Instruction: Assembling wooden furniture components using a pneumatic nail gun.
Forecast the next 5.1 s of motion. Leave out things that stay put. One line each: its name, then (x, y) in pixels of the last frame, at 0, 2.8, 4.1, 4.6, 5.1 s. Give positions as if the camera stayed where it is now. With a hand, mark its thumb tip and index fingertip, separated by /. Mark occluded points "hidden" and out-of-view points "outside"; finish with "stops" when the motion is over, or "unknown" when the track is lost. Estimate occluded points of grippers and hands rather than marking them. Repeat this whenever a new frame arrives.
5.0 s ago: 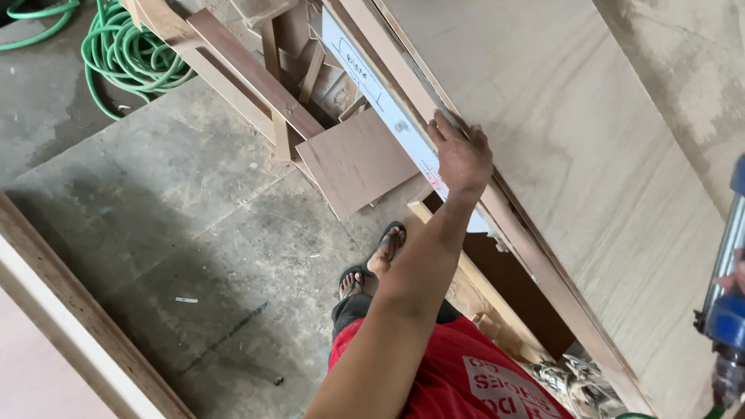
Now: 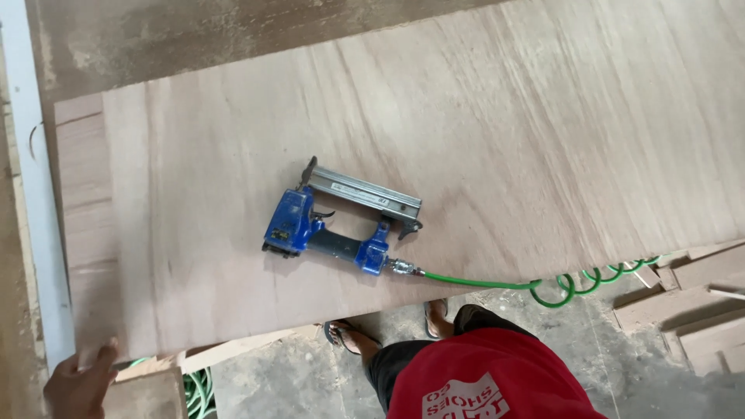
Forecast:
large plywood panel: (396, 169) (343, 205) (102, 330) (104, 344) (118, 342)
left hand: (113, 340)/(92, 361) (125, 336)/(85, 354) (117, 362)/(109, 357) (109, 367)/(103, 360) (122, 362)/(110, 353)

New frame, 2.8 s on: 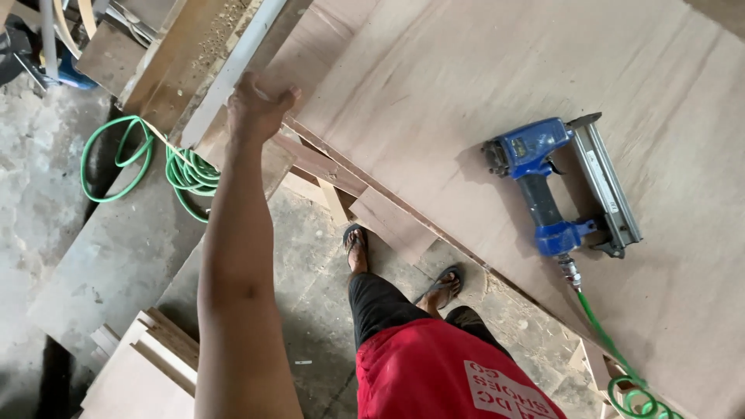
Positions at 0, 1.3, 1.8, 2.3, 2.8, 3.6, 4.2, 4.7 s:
large plywood panel: (547, 163) (318, 70) (311, 83) (322, 91) (312, 97) (338, 103) (318, 101) (319, 106)
left hand: (296, 91)/(254, 74) (271, 104)/(266, 94) (263, 102)/(262, 92) (272, 108)/(268, 92) (254, 89)/(256, 95) (261, 103)/(257, 95) (247, 99)/(252, 95) (259, 96)/(243, 77)
right hand: (591, 272)/(617, 243) (293, 130)/(304, 104) (286, 133)/(303, 105) (288, 132)/(303, 105) (288, 130)/(304, 102) (300, 133)/(304, 102) stops

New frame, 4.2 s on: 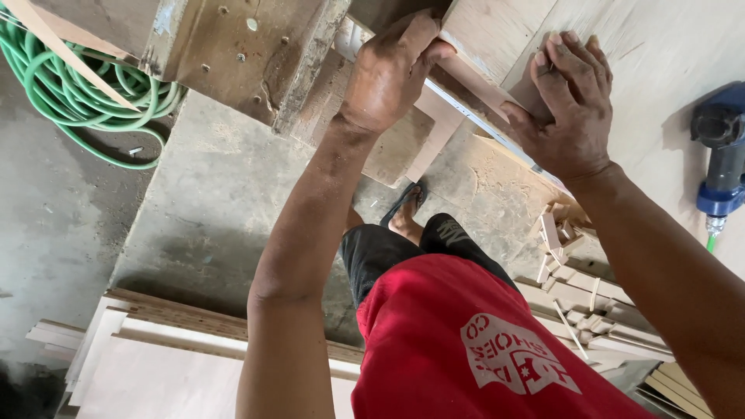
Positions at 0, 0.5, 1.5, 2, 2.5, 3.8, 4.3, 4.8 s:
blue pneumatic nail gun: (723, 148) (723, 148) (730, 127) (715, 220) (609, 112) (600, 108) (571, 89) (556, 82)
large plywood panel: (640, 81) (642, 92) (613, 93) (622, 93) (714, 107) (709, 108) (709, 99) (705, 89)
green coiled air hose: (711, 243) (711, 243) (680, 282) (669, 309) (617, 260) (626, 263) (630, 264) (612, 254)
left hand: (454, 51)/(437, 36) (444, 35)/(466, 12) (446, 44)/(468, 18) (452, 49)/(463, 21) (449, 50)/(461, 18) (446, 47)/(462, 18) (423, 49)/(464, 17) (392, 41)/(457, 21)
right hand: (503, 101)/(531, 57) (504, 102)/(532, 58) (689, 161)/(717, 159) (685, 248)/(694, 264) (581, 130)/(592, 164) (576, 131)/(591, 161) (549, 104)/(574, 147) (538, 97)/(567, 139)

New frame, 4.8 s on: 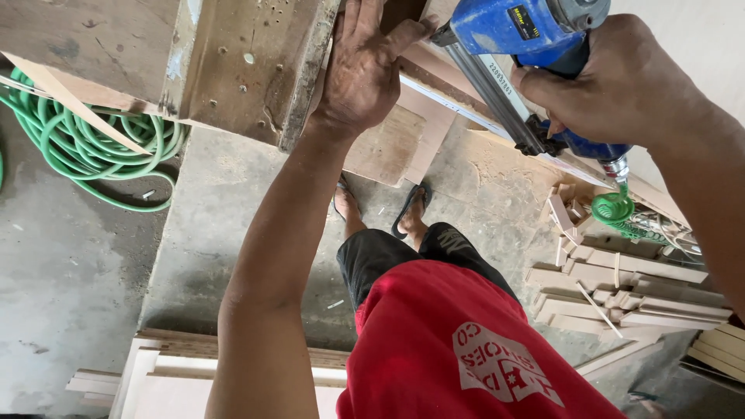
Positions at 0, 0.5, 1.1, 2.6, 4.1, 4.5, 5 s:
blue pneumatic nail gun: (532, 61) (534, 64) (664, 192) outside (702, 256) outside outside
large plywood panel: (681, 47) (676, 51) (602, 117) stops
green coiled air hose: (615, 211) (625, 217) outside outside outside outside outside
left hand: (378, 50)/(434, 22) (379, 53)/(433, 19) (490, 71)/(453, 31) (666, 202)/(708, 166) (666, 197)/(702, 166) (657, 194)/(702, 167) (656, 194)/(704, 169)
right hand: (519, 77)/(552, 111) (529, 87)/(557, 116) (640, 208)/(636, 210) outside (710, 281)/(717, 264) (743, 259)/(741, 247) outside

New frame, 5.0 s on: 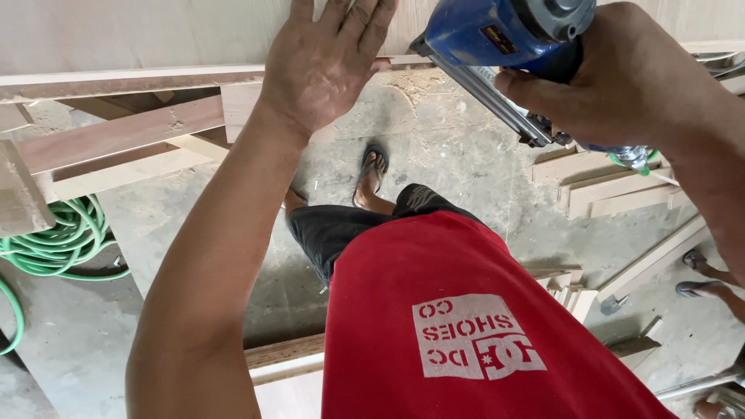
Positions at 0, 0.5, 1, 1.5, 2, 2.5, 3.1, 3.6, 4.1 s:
blue pneumatic nail gun: (506, 49) (503, 50) (508, 42) (483, 44) (418, 44) (411, 41) (322, 39) (308, 32) (235, 29)
green coiled air hose: (644, 161) (644, 168) (651, 167) (614, 189) (548, 170) (553, 173) (486, 174) (482, 168) (412, 173)
left hand: (390, 62)/outside (391, 63)/outside (391, 63)/outside (129, 70)/(54, 11) (120, 61)/(55, 6) (118, 59)/(50, 7) (112, 55)/(48, 7) (101, 51)/(44, 5) (83, 53)/(33, 4)
right hand: (507, 83)/(517, 45) (509, 88)/(521, 67) (514, 90)/(533, 93) (478, 99)/(504, 103) (415, 87)/(439, 91) (415, 89)/(433, 80) (331, 85)/(368, 89) (321, 84)/(345, 76) (248, 83)/(295, 93)

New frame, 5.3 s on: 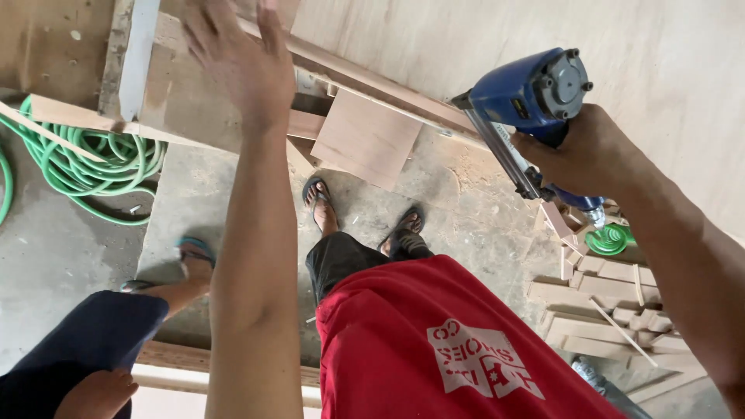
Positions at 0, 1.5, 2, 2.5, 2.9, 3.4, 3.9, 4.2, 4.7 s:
blue pneumatic nail gun: (526, 114) (458, 78) (346, 21) (337, 23) (355, 27) (397, 50) (400, 49) (515, 213) (629, 358)
large plywood panel: (605, 70) (581, 37) (553, 15) (546, 19) (550, 18) (537, 17) (584, 32) (588, 32) (730, 117)
green coiled air hose: (609, 239) (541, 216) (458, 189) (454, 185) (466, 190) (497, 201) (654, 224) (699, 301) (734, 380)
left hand: (270, 14)/outside outside outside outside outside outside outside outside outside
right hand: (521, 143)/(532, 150) (453, 109)/(474, 124) (350, 55)/(374, 82) (338, 51)/(365, 76) (359, 61)/(386, 89) (391, 80)/(415, 107) (391, 101)/(411, 97) (508, 249)/(514, 243) (613, 370)/(605, 378)

